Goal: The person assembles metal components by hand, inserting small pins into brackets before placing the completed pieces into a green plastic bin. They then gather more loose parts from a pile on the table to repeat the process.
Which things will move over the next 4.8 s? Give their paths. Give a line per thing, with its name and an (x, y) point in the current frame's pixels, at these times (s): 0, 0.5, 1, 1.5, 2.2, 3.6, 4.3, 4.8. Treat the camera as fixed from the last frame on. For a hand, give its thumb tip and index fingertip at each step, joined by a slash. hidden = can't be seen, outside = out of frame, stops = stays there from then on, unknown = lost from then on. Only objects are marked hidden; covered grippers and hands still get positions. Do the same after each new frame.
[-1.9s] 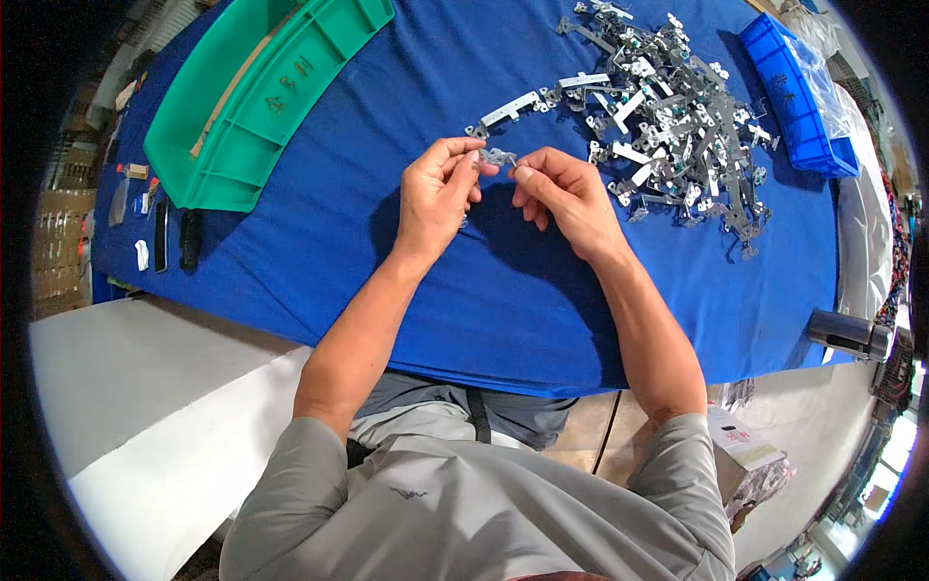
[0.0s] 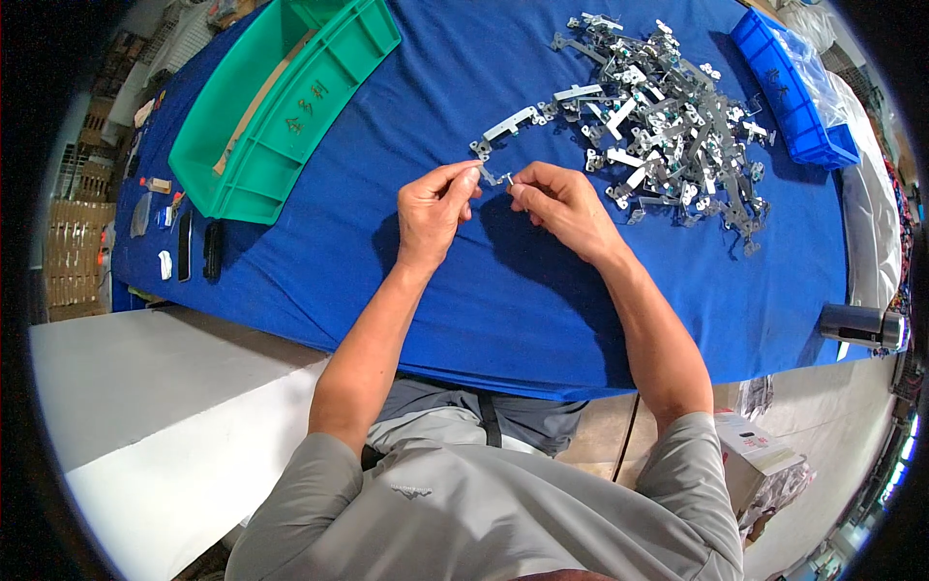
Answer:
silver metal bracket: (488, 177) (505, 192) (486, 176) (504, 191) (487, 177) (507, 193) (498, 199) (499, 197)
left hand: (472, 172)/(479, 166) (489, 187)/(493, 176) (468, 172)/(477, 166) (491, 188)/(494, 175) (469, 172)/(478, 169) (492, 187)/(497, 178) stops
right hand: (514, 188)/(511, 195) (521, 176)/(511, 180) (513, 185)/(510, 196) (524, 172)/(513, 178) (512, 186)/(509, 193) (522, 178)/(510, 176) (514, 204)/(515, 195) (517, 201)/(515, 193)

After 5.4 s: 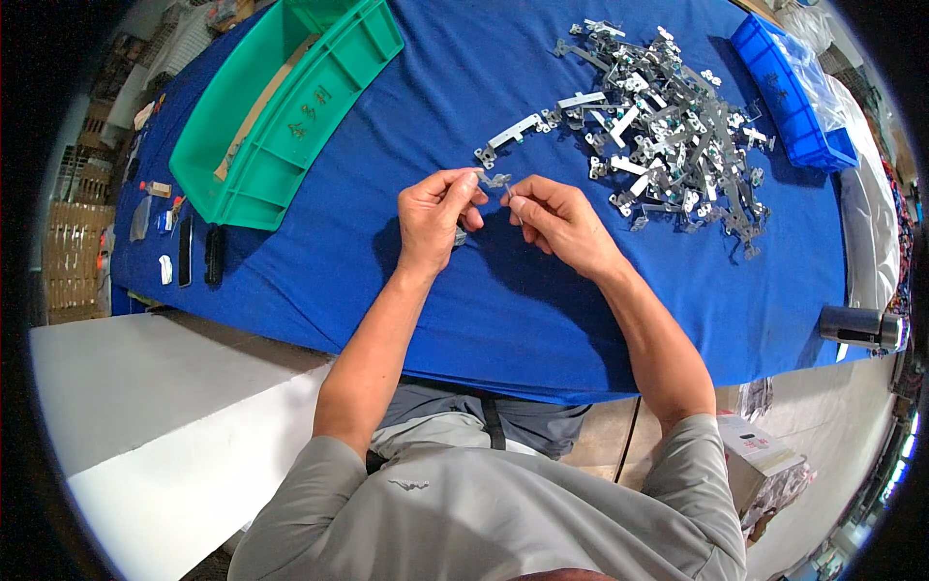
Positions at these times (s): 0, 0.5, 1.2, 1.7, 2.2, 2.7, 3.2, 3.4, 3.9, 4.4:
silver metal bracket: (489, 182) (502, 192) (494, 185) (501, 190) (515, 204) (495, 185) (502, 188) (503, 191) (493, 183) (502, 189)
thin metal pin: (508, 189) (516, 184) (526, 178) (523, 179) (520, 180) (511, 185) (516, 182) (518, 180) (524, 177) hidden
left hand: (470, 175)/(480, 174) (487, 188)/(494, 177) (483, 186)/(489, 179) (486, 187)/(492, 175) (502, 201)/(507, 186) (479, 180)/(483, 170) (488, 185)/(488, 174) (493, 190)/(493, 177) (478, 182)/(482, 170) (488, 185)/(487, 176)
right hand: (513, 200)/(505, 206) (526, 194)/(520, 195) (535, 177)/(527, 179) (522, 195)/(518, 200) (523, 192)/(516, 190) (516, 198)/(508, 200) (517, 194)/(518, 188) (515, 199)/(517, 194) (528, 183)/(521, 190) (514, 195)/(516, 191)

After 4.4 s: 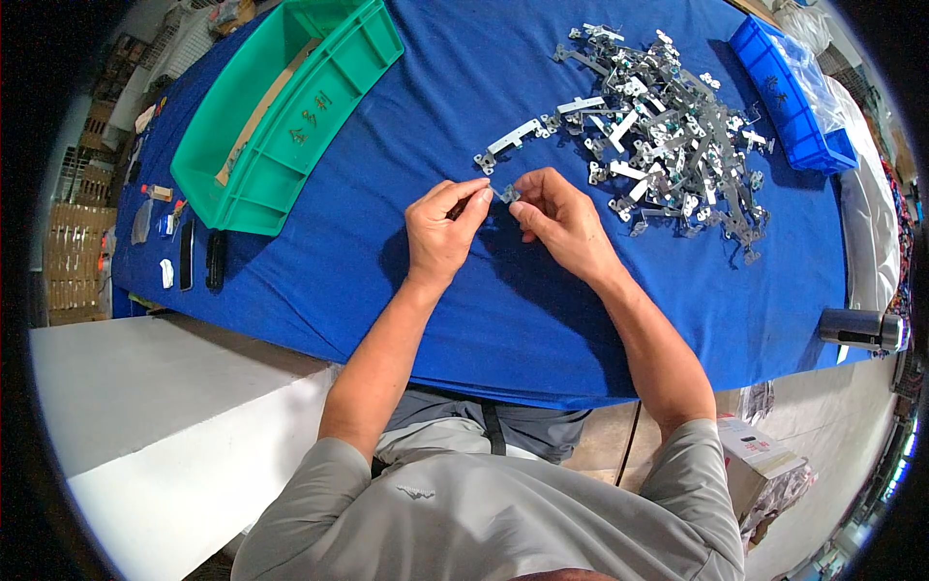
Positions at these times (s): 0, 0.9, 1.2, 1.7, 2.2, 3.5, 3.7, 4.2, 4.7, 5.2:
thin metal pin: hidden hidden hidden (522, 220) hidden hidden (518, 192) (525, 182) (532, 172) (507, 194)
right hand: (513, 201)/(515, 197) (516, 206)/(515, 206) (516, 203)/(517, 201) (516, 202)/(513, 209) (518, 201)/(518, 202) (522, 196)/(525, 190) (522, 197)/(517, 202) (516, 203)/(515, 208) (533, 184)/(532, 181) (513, 206)/(513, 202)

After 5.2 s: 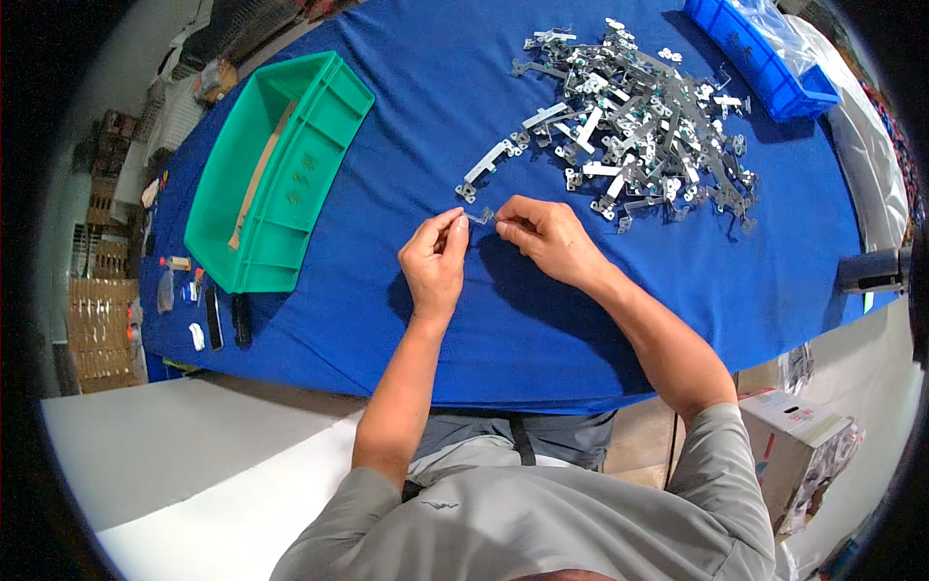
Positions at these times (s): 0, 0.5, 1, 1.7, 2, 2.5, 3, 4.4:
silver metal bracket: (476, 219) (479, 223) (460, 216) (480, 223) (492, 227) (466, 235) (446, 210) (478, 229)
left hand: (462, 220)/(461, 213) (463, 225)/(461, 216) (449, 217)/(449, 208) (468, 225)/(466, 214) (475, 228)/(475, 218) (454, 224)/(462, 222) (385, 218)/(436, 192) (464, 228)/(466, 213)

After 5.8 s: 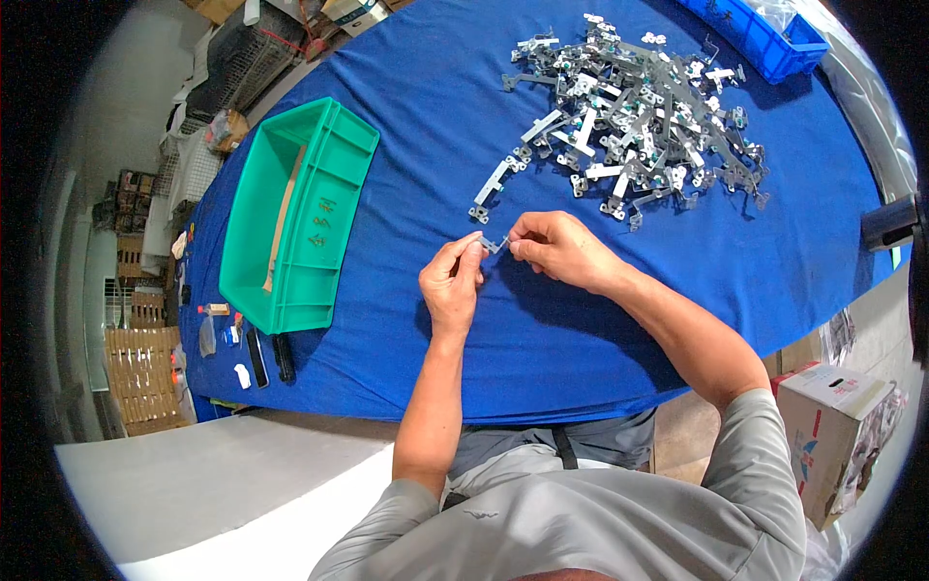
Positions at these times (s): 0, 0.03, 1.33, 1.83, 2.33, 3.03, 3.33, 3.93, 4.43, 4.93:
silver metal bracket: (489, 245) (489, 246) (490, 244) (509, 257) (483, 240) (501, 252) (482, 239) (505, 254) (483, 239) (501, 251)
thin metal pin: (508, 238) (508, 238) (508, 238) (511, 216) (502, 238) (516, 207) (503, 238) (508, 245) (504, 237) (505, 234)
left hand: (474, 244)/(478, 234) (476, 244)/(479, 234) (475, 244)/(478, 232) (493, 249)/(496, 237) (469, 239)/(476, 230) (493, 250)/(495, 240) (467, 238)/(474, 229) (493, 251)/(492, 240) (468, 240)/(475, 231) (489, 248)/(489, 237)
right hand: (512, 247)/(512, 249) (513, 246)/(513, 247) (514, 243)/(514, 247) (511, 228)/(512, 234) (509, 248)/(512, 253) (517, 211)/(514, 222) (509, 244)/(512, 252) (511, 242)/(507, 247) (509, 241)/(510, 250) (514, 232)/(507, 239)

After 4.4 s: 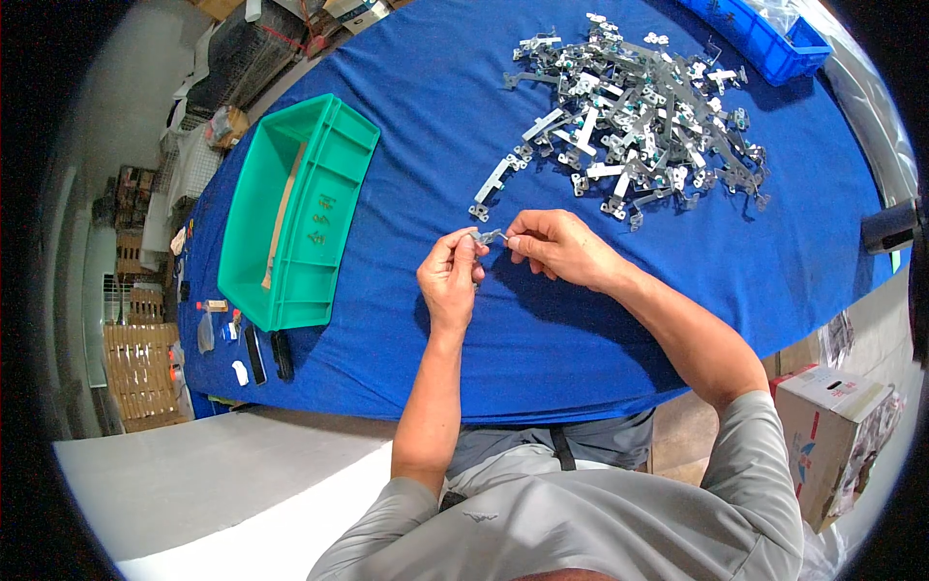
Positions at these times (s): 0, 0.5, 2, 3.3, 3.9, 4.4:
silver metal bracket: (482, 237) (500, 249) (509, 256) (511, 255) (487, 239) (503, 248)
thin metal pin: (504, 235) (505, 232) (511, 216) (511, 216) (509, 236) (504, 234)
left hand: (467, 238)/(474, 229) (488, 247)/(489, 235) (496, 250)/(498, 239) (497, 250)/(499, 240) (474, 238)/(480, 230) (492, 249)/(493, 235)

